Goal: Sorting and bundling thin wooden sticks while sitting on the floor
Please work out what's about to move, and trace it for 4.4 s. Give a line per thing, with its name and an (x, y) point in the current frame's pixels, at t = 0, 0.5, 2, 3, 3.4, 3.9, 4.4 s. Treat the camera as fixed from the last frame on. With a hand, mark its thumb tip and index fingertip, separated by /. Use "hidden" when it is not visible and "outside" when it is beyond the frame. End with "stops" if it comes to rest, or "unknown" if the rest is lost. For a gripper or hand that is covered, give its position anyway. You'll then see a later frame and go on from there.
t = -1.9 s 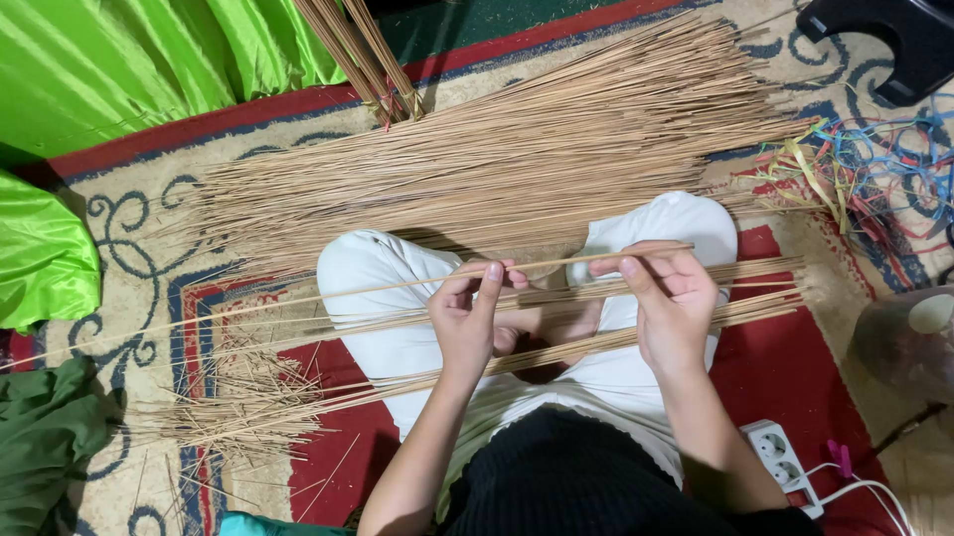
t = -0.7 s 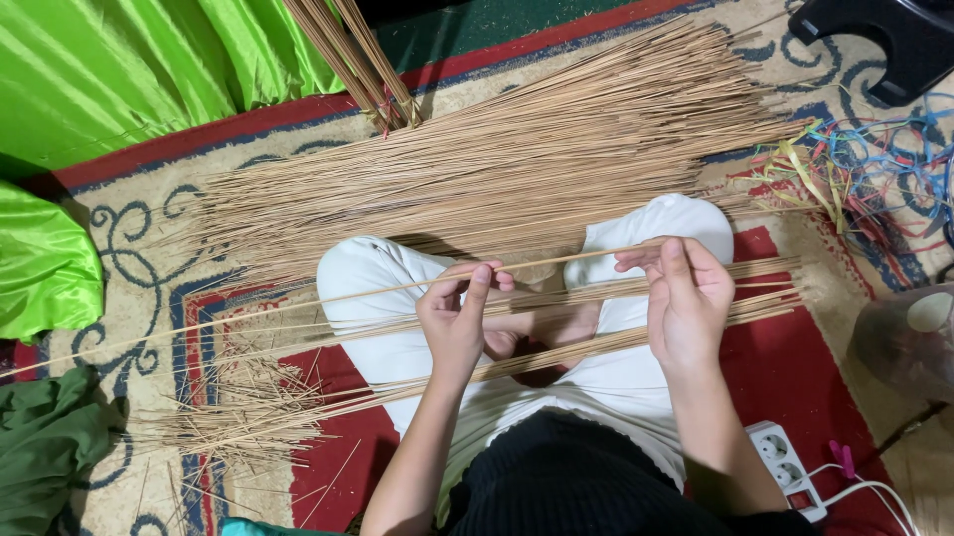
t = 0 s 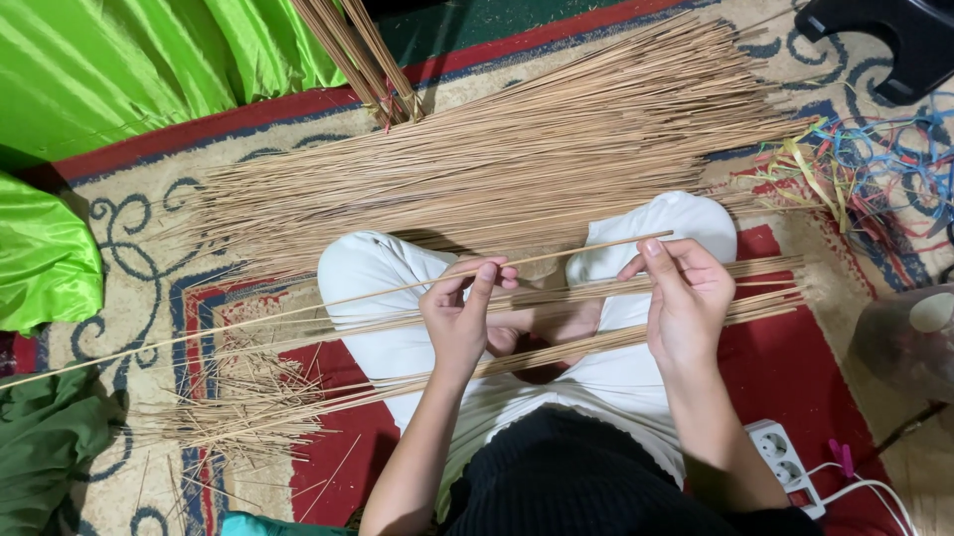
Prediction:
long thin wooden stick: (337, 301) (337, 299) (416, 252) (582, 268) (639, 249) (638, 253) (659, 266)
left hand: (496, 265)/(506, 263) (492, 261)/(503, 259) (448, 244)/(468, 246) (519, 263)/(537, 269) (428, 246)/(466, 248) (461, 252)/(491, 258) (496, 267)/(518, 278)
right hand: (651, 244)/(645, 249) (604, 271)/(595, 253) (760, 227)/(733, 246) (623, 257)/(605, 264) (766, 240)/(741, 248) (719, 242)/(695, 248) (654, 259)/(633, 266)

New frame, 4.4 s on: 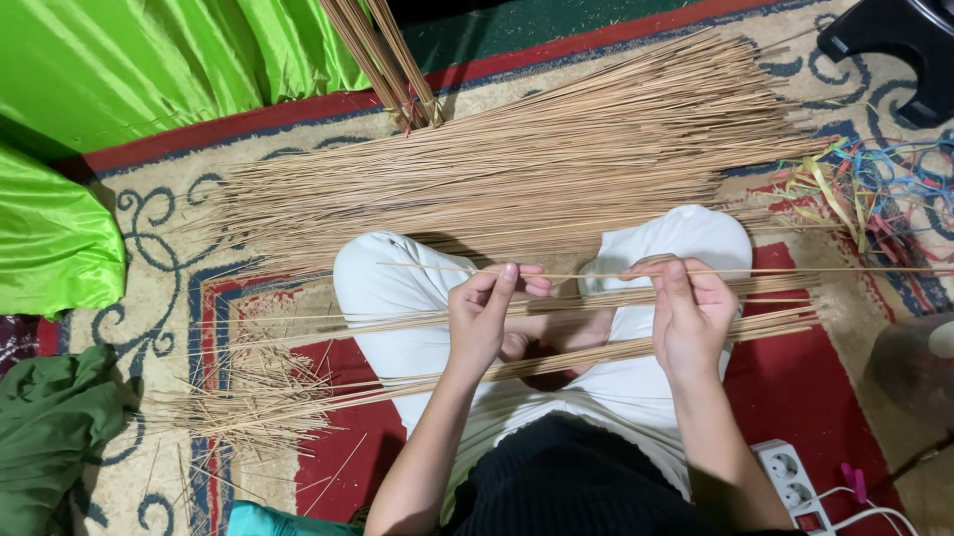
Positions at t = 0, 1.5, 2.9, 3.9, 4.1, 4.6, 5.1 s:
long thin wooden stick: (678, 272) (710, 260) (711, 268) (662, 262) (656, 268) (649, 278) (650, 255)
left hand: (515, 267)/(536, 279) (520, 272)/(534, 296) (545, 277)/(563, 270) (490, 250)/(503, 252) (550, 275)/(561, 268) (546, 278)/(561, 282) (471, 249)/(490, 253)
right hand: (673, 266)/(651, 273) (671, 258)/(655, 270) (660, 261)/(646, 272) (670, 262)/(654, 262) (630, 271)/(621, 270) (627, 281)/(622, 286) (681, 255)/(670, 254)

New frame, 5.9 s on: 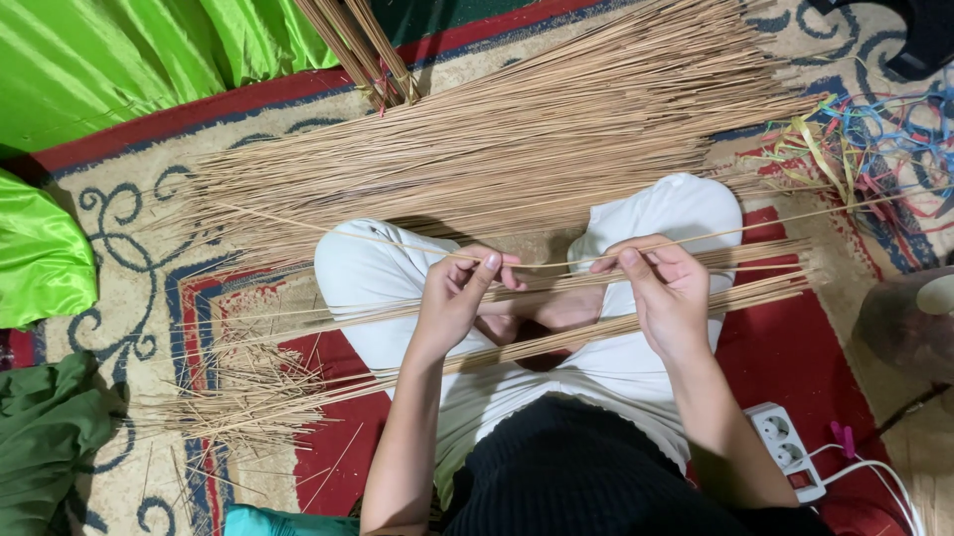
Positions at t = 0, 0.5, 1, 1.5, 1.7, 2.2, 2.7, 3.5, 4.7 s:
long thin wooden stick: (596, 261) (594, 247) (589, 253) (581, 244) (559, 256) (559, 253) (551, 259) (549, 264) (551, 268)
left hand: (504, 256)/(524, 263) (510, 252)/(527, 251) (501, 247)/(521, 259) (501, 244)/(513, 246) (507, 247)/(528, 246) (500, 245)/(522, 252) (535, 268)/(533, 254) (542, 273)/(526, 259) (526, 279)/(527, 278)
right hand: (625, 252)/(615, 253) (633, 240)/(620, 245) (618, 243)/(601, 248) (651, 231)/(635, 236) (631, 236)/(616, 243) (627, 241)/(608, 248) (648, 243)/(637, 247) (631, 252)/(621, 258) (619, 242)/(633, 234)

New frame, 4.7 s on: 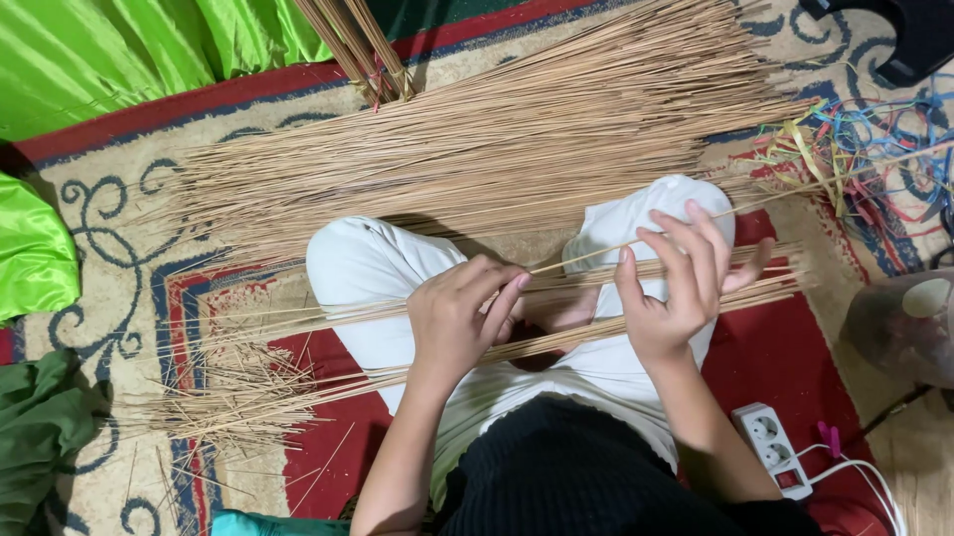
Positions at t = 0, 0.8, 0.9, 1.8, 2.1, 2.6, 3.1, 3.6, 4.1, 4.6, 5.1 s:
left hand: (524, 280)/(525, 278) (532, 283)/(533, 281) (531, 283)/(534, 281) (533, 283)/(535, 285) (531, 283)/(535, 283) (533, 284)/(537, 285) (528, 283)/(530, 287) (505, 279)/(502, 290) (523, 291)/(521, 300) (515, 289)/(513, 299) (513, 292)/(512, 299)
right hand: (618, 243)/(632, 235) (583, 256)/(631, 257) (586, 256)/(632, 257) (577, 265)/(635, 261) (581, 263)/(637, 262) (577, 260)/(635, 262) (593, 253)/(627, 257) (637, 242)/(652, 250) (583, 267)/(621, 276) (603, 262)/(616, 270) (592, 263)/(614, 269)

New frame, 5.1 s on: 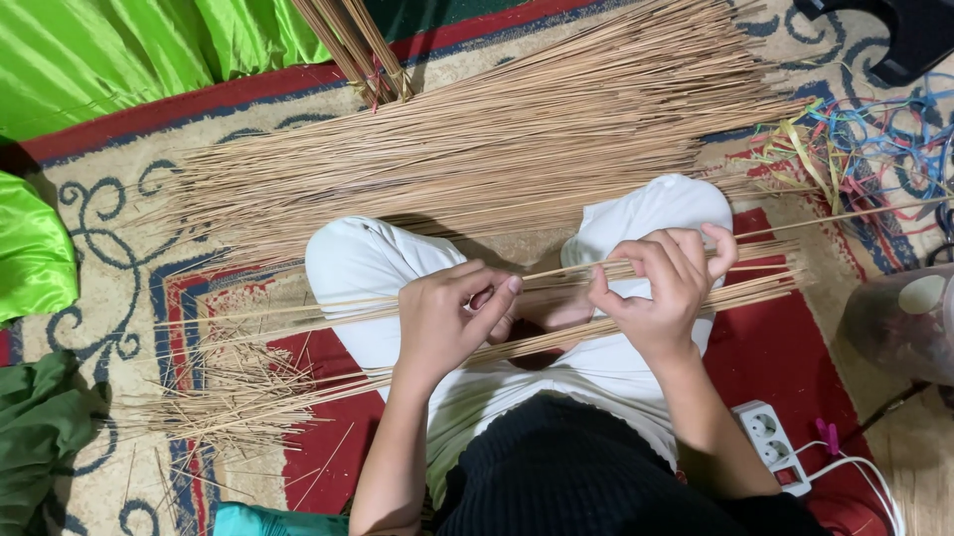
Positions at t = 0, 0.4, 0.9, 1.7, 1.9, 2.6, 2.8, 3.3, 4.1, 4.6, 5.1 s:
long thin wooden stick: (544, 274) (526, 269) (515, 246) (495, 282) (494, 298) (506, 298) (502, 288) (497, 280) (471, 254) (398, 239) (374, 252)
left hand: (513, 287)/(512, 294) (480, 283)/(484, 294) (459, 254)/(458, 250) (525, 269)/(546, 276) (537, 284)/(555, 287) (535, 289)/(554, 297) (515, 284)/(535, 294) (504, 274)/(524, 286) (512, 248)/(516, 245) (429, 225)/(448, 230) (460, 239)/(491, 250)
right hand: (592, 259)/(613, 264) (654, 239)/(683, 222) (668, 230)/(681, 222) (618, 253)/(659, 234) (601, 255)/(662, 224) (593, 264)/(661, 232) (629, 245)/(643, 240) (636, 242)/(648, 235) (617, 236)/(601, 235) (714, 210)/(683, 208) (680, 229)/(650, 234)

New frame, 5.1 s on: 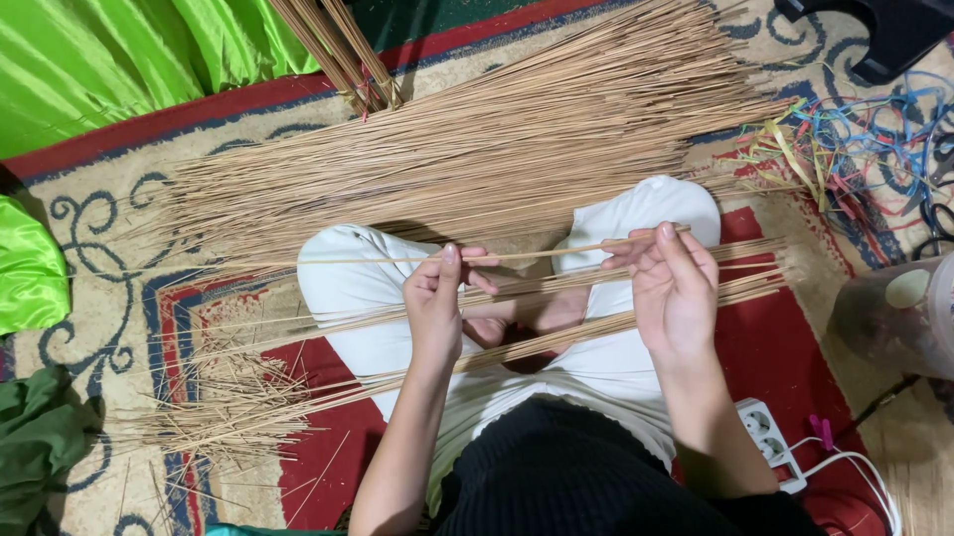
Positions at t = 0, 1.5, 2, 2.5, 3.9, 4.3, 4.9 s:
long thin wooden stick: (365, 261) (315, 236) (454, 289) (480, 292) (504, 275) (473, 283) (472, 280)
left hand: (451, 246)/(481, 256) (422, 239)/(327, 255) (447, 298)/(450, 294) (495, 296)/(495, 290) (491, 286)/(487, 289) (484, 289)/(479, 288) (482, 286)/(479, 281)
right hand: (668, 231)/(638, 237) (594, 251)/(579, 244) (630, 252)/(622, 248) (597, 292)/(600, 282) (617, 265)/(615, 257) (604, 279)/(603, 274) (598, 282)/(601, 270)

